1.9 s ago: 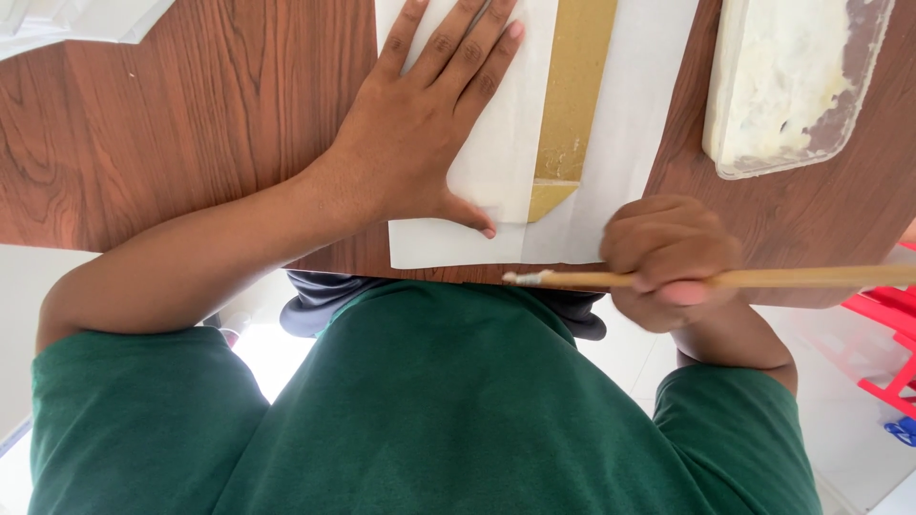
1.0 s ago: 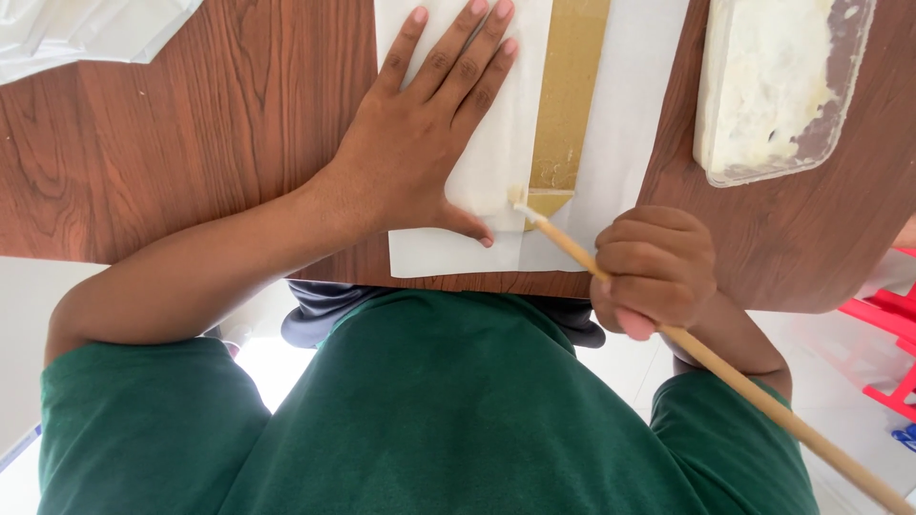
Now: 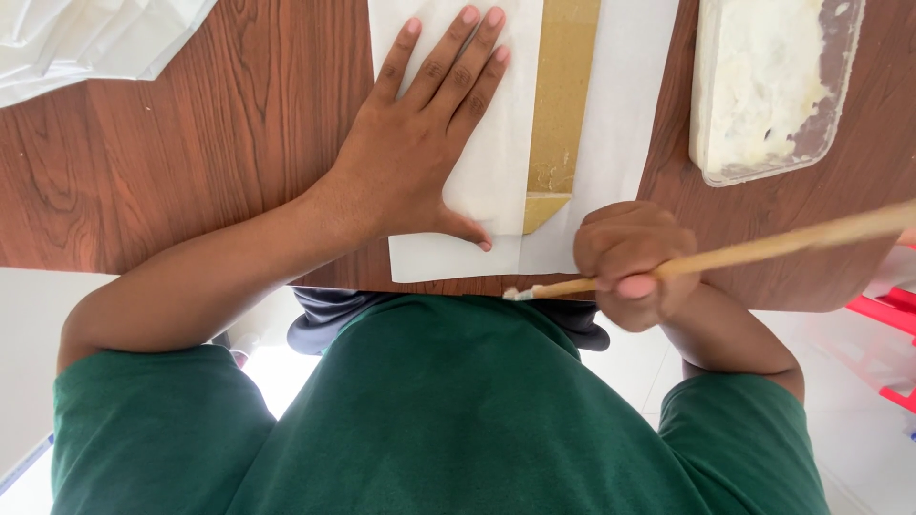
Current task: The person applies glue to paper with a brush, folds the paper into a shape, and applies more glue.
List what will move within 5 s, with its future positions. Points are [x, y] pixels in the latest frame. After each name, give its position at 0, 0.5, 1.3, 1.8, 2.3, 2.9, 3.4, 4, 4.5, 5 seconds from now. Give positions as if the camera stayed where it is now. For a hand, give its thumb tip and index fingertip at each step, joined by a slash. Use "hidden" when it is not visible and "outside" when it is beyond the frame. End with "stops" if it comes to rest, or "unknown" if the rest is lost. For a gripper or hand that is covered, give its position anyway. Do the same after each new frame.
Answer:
wooden glue brush: [723, 257] [653, 191] [796, 93] [724, 105] [734, 115] [819, 95] stops
white paper sheet: [512, 139] [511, 137] [519, 122] [522, 140] [528, 138] [498, 148] [479, 149] [477, 150] [452, 134] [457, 130]
left hand: [490, 248]/[508, 46] [491, 248]/[506, 41] [560, 226]/[618, 108] [613, 216]/[684, 66] [542, 110]/[556, 66] [466, 95]/[480, 44] [466, 82]/[478, 18] [461, 87]/[469, 36] [460, 83]/[471, 30] [467, 81]/[480, 24]
right hand: [633, 282]/[604, 285] [588, 223]/[566, 235] outside [823, 43]/[884, 26] [849, 23]/[858, 92] [564, 242]/[638, 213] [544, 239]/[590, 210] [534, 224]/[599, 176] [526, 98]/[543, 109] [510, 90]/[521, 116]

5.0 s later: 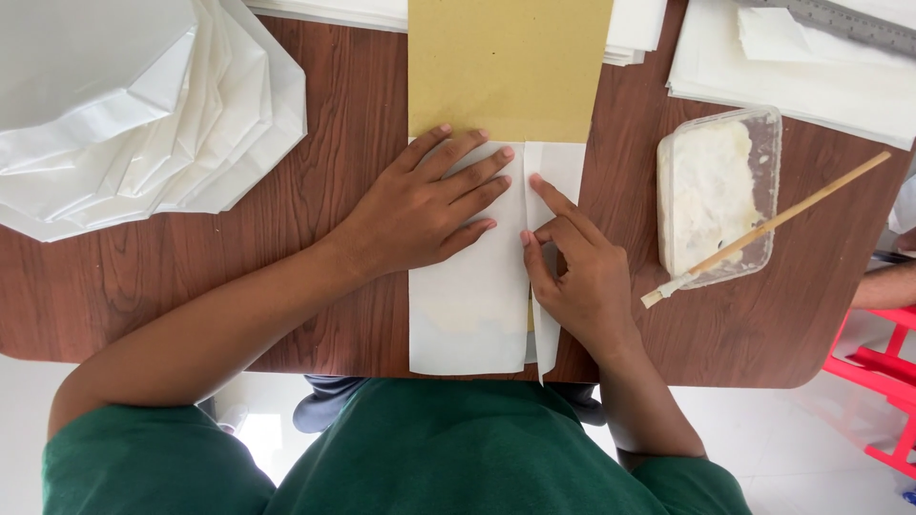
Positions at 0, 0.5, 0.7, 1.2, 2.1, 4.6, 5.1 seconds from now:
left hand: [497, 219]/[509, 181] [496, 219]/[509, 180] [499, 219]/[512, 179] [500, 219]/[515, 178] [505, 215]/[511, 178] [500, 196]/[531, 150] unknown
right hand: [534, 231]/[543, 249] [541, 235]/[548, 256] [539, 234]/[548, 253] [540, 231]/[547, 248] [530, 232]/[542, 245] [527, 276]/[531, 239] [489, 381]/[511, 288]

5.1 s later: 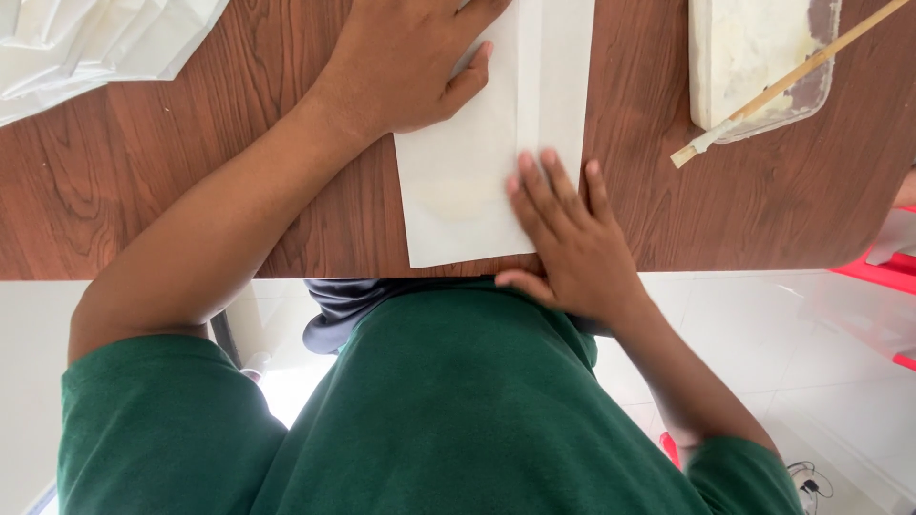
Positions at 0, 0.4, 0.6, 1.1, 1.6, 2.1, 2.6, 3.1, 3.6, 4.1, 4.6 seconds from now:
white paper sheet: [487, 126] [505, 123] [513, 123] [491, 84] [488, 96] [490, 119] [491, 125] [495, 135] [506, 138] stops
right hand: [493, 280]/[510, 174] [546, 319]/[534, 272] [586, 259]/[583, 240] [597, 206]/[593, 194] [596, 201]/[589, 193] [580, 186]/[574, 170] [547, 182]/[553, 185] [530, 177]/[544, 182] [536, 181]/[549, 186] [527, 146]/[533, 164] [523, 141]/[532, 134]

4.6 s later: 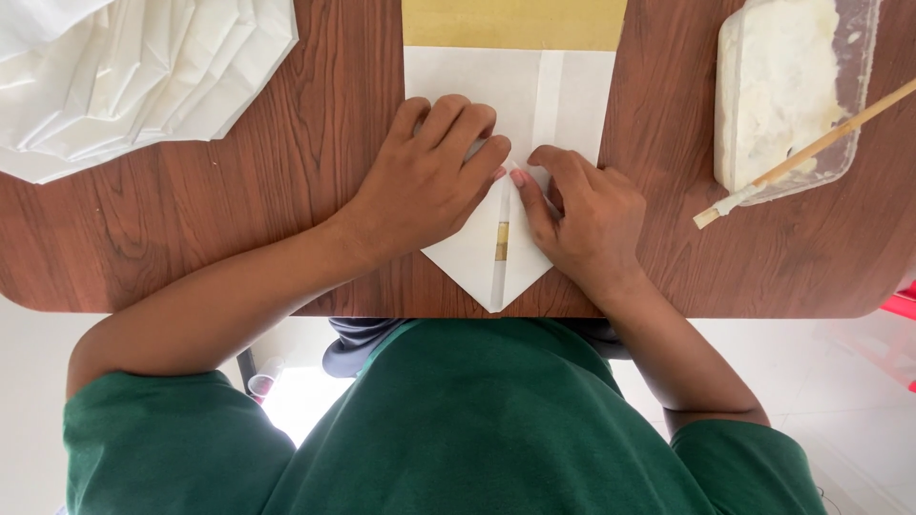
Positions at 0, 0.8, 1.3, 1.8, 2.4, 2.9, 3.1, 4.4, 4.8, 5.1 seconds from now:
white paper sheet: [505, 169] [505, 166] [502, 156] [491, 157] stops
left hand: [498, 156]/[489, 149] [478, 197]/[505, 157] [474, 196]/[451, 177] [443, 198]/[439, 191] [434, 195]/[433, 196] [438, 197]/[448, 202] [448, 200]/[444, 201] [449, 187]/[452, 190] [442, 200]/[460, 217] [440, 194]/[457, 218]
right hand: [523, 168]/[533, 161] [544, 194]/[546, 167] [535, 184]/[546, 179] [524, 200]/[539, 190] [533, 196]/[541, 190] [546, 193]/[523, 206] [554, 202]/[523, 211] [474, 211]/[534, 170] [487, 216]/[531, 170] [527, 190]/[534, 173]

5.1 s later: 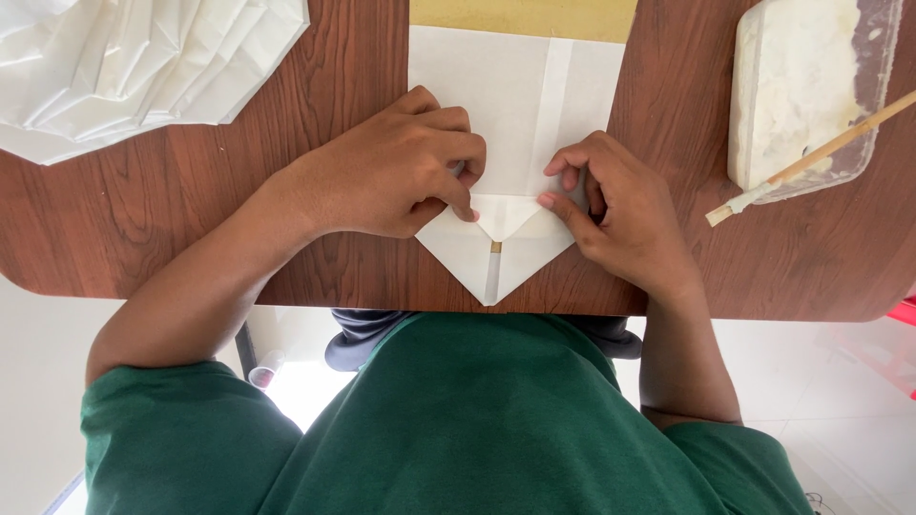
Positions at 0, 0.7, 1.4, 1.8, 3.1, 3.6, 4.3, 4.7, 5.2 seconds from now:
white paper sheet: [508, 157] [508, 157] [510, 158] [510, 158] [539, 145] [543, 134] [542, 141] stops
left hand: [455, 196]/[472, 221] [470, 197]/[456, 191] [473, 172]/[520, 155] [476, 169]/[514, 144] [486, 246]/[503, 247] [489, 243]/[482, 243] [483, 251]/[479, 245] [497, 251]/[488, 250] [504, 249]/[498, 254]
right hand: [543, 195]/[551, 178] [547, 201]/[556, 195] [568, 181]/[537, 177] [513, 278]/[524, 276] [555, 251]/[557, 260] [559, 242]/[559, 245] [567, 232]/[568, 239] [549, 250]/[556, 250] [542, 245]/[552, 246]

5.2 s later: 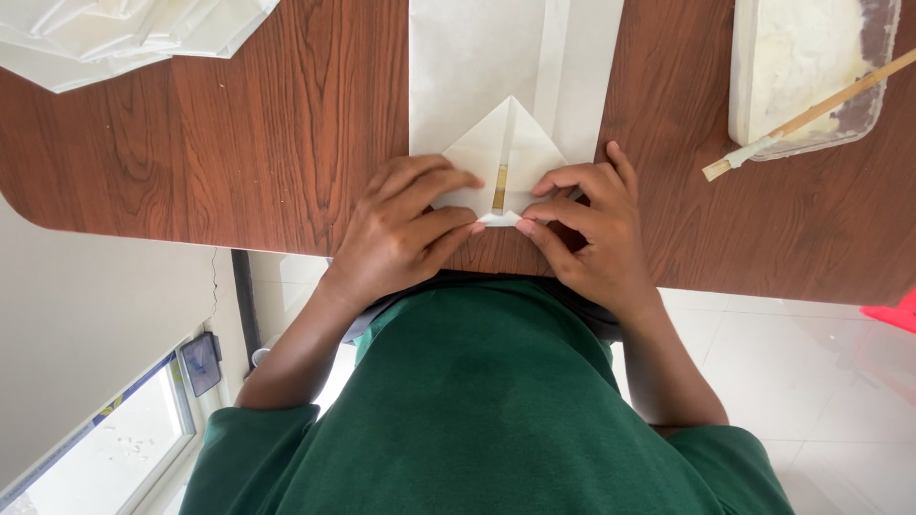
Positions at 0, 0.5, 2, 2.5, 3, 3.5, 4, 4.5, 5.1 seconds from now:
white paper sheet: [510, 107] [506, 108] [510, 112] [508, 110] [507, 112] [502, 122] [495, 121] [500, 121] [505, 114]
left hand: [477, 216]/[470, 220] [482, 197]/[473, 202] [477, 212]/[507, 178] [470, 205]/[505, 176] [471, 207]/[503, 178] [472, 209]/[478, 165] [489, 259]/[482, 136] [494, 253]/[488, 115] [481, 157]/[515, 83]
right hand: [517, 215]/[526, 217] [509, 198]/[523, 205] [527, 214]/[538, 201] [516, 211]/[536, 189] [504, 208]/[531, 180] [498, 209]/[518, 173] [469, 272]/[506, 171] [469, 271]/[501, 173] [473, 269]/[505, 165]

